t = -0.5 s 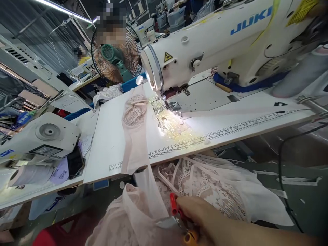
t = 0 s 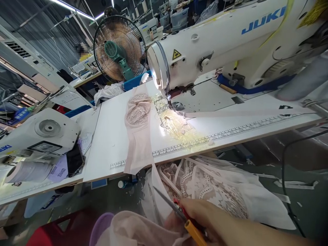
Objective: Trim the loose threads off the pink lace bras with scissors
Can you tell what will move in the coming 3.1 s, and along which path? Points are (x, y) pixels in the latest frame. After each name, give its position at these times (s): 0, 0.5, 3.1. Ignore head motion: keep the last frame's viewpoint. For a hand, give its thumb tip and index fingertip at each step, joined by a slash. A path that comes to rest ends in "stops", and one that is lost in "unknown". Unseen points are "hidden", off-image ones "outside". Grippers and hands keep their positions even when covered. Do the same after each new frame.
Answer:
orange and red handled scissors: (184, 217) (181, 222) (190, 176)
pink lace bra: (138, 126) (138, 126) (221, 213)
right hand: outside/(178, 231) outside/(191, 237) (189, 183)/(196, 175)

